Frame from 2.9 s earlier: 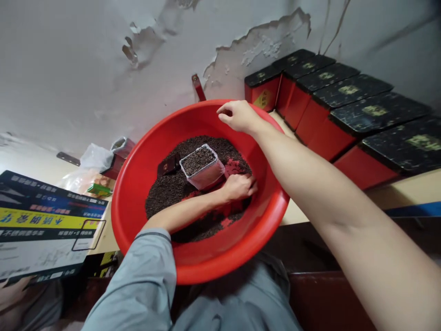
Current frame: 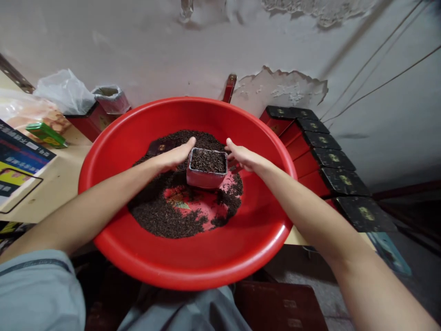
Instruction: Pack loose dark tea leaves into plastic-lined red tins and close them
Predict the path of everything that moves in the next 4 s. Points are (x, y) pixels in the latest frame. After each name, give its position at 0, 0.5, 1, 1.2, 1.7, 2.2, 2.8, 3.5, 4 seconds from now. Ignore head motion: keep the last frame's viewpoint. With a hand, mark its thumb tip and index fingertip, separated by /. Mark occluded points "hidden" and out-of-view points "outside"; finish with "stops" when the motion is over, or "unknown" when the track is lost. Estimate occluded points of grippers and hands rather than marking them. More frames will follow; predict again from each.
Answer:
red tin with plastic liner: (207, 170) (207, 170) (203, 177) (202, 179) (203, 178) (202, 182) (206, 176) (215, 176) (215, 179)
right hand: (221, 140)/(216, 155) (223, 150)/(221, 163) (233, 146)/(239, 132) (252, 127)/(265, 117) (209, 175)/(198, 152) (206, 162)/(202, 160) (212, 161)/(209, 152) (206, 153)/(212, 141) (205, 152)/(211, 157)

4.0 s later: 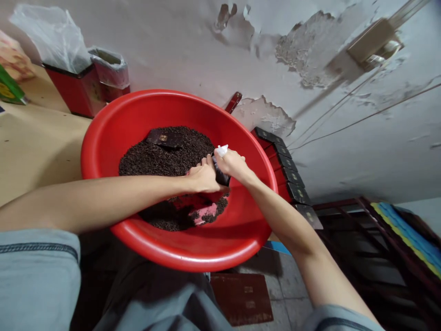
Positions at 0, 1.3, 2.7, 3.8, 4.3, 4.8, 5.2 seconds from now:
red tin with plastic liner: (218, 177) (218, 182) (221, 192) (218, 188) (224, 193) (221, 196) (229, 195)
black tin lid with gold emblem: (164, 139) (164, 139) (164, 139) (215, 161) (224, 189) (221, 192) (231, 188)
left hand: (229, 190)/(213, 157) (219, 195)/(213, 166) (211, 200)/(225, 193) (206, 174)/(217, 151) (211, 205)/(228, 176) (210, 208)/(223, 177) (224, 186)/(227, 172)
right hand: (215, 151)/(214, 157) (220, 162)/(226, 161) (224, 204)/(217, 195) (219, 205)/(215, 202) (255, 187)/(246, 198) (246, 192)/(238, 190) (229, 200)/(223, 199)

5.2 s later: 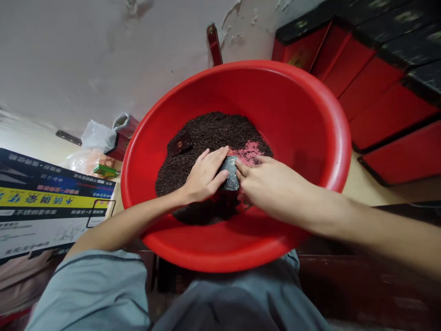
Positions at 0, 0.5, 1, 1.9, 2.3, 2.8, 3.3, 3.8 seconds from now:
red tin with plastic liner: (228, 184) (221, 184) (220, 191) (204, 188) (212, 190) (201, 188) (197, 138) (307, 27)
black tin lid with gold emblem: (230, 173) (219, 173) (221, 175) (202, 176) (212, 179) (202, 177) (207, 130) outside
left hand: (228, 172)/(232, 149) (220, 194)/(216, 152) (222, 177)/(217, 148) (204, 182)/(208, 154) (175, 135)/(176, 128) (179, 135)/(179, 126) (181, 145)/(181, 130) (206, 190)/(212, 176)
right hand: (241, 184)/(240, 183) (233, 192)/(226, 158) (235, 193)/(227, 161) (212, 196)/(202, 155) (182, 172)/(184, 130) (203, 195)/(196, 151) (228, 149)/(188, 104) (313, 34)/outside

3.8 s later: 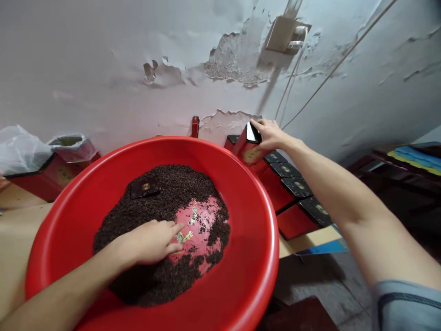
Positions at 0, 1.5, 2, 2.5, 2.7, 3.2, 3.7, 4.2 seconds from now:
red tin with plastic liner: (248, 145) hidden hidden hidden hidden (246, 158) stops
black tin lid with gold emblem: (254, 131) hidden hidden hidden hidden (247, 150) stops
red tin with plastic liner: (40, 175) (40, 175) (58, 161) (83, 142) (154, 181) (196, 233) (196, 230) (190, 221)
right hand: (251, 149)/(248, 120) (18, 125)/(32, 132) (121, 190)/(114, 176) (146, 129)/(138, 115) (167, 157)/(169, 137) (236, 192)/(228, 180) (215, 207)/(207, 199) (208, 221)/(194, 191)

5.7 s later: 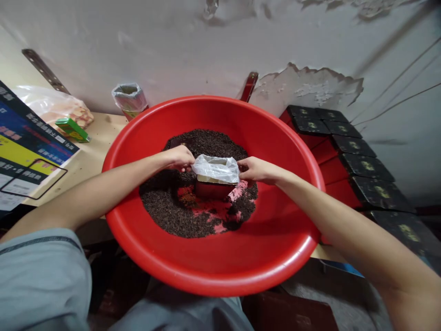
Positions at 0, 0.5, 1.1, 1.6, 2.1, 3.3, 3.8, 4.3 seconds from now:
left hand: (195, 166)/(196, 168) (193, 184)/(196, 168) (185, 188)/(186, 192) (199, 166)/(199, 165) (193, 158)/(197, 158) (218, 156)/(219, 148) (209, 150)/(214, 141) (206, 155)/(214, 139)
right hand: (236, 181)/(231, 178) (244, 189)/(235, 178) (242, 191)/(241, 195) (225, 172)/(224, 167) (245, 154)/(247, 147) unknown

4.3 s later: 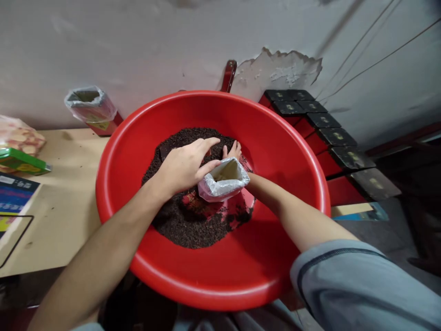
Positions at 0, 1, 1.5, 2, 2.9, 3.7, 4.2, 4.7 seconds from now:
left hand: (216, 161)/(218, 142) (187, 155)/(187, 150) (189, 156)/(189, 152) (189, 161)/(190, 156) (198, 170)/(201, 164) (185, 161)/(190, 157) (180, 165)/(184, 160) (179, 166)/(183, 159)
right hand: (221, 147)/(225, 148) (218, 123)/(213, 130) (203, 182)/(206, 181) (210, 187)/(208, 189) (225, 158)/(236, 148) (223, 137)/(222, 138) (220, 116)/(218, 121) (211, 192)/(206, 188)

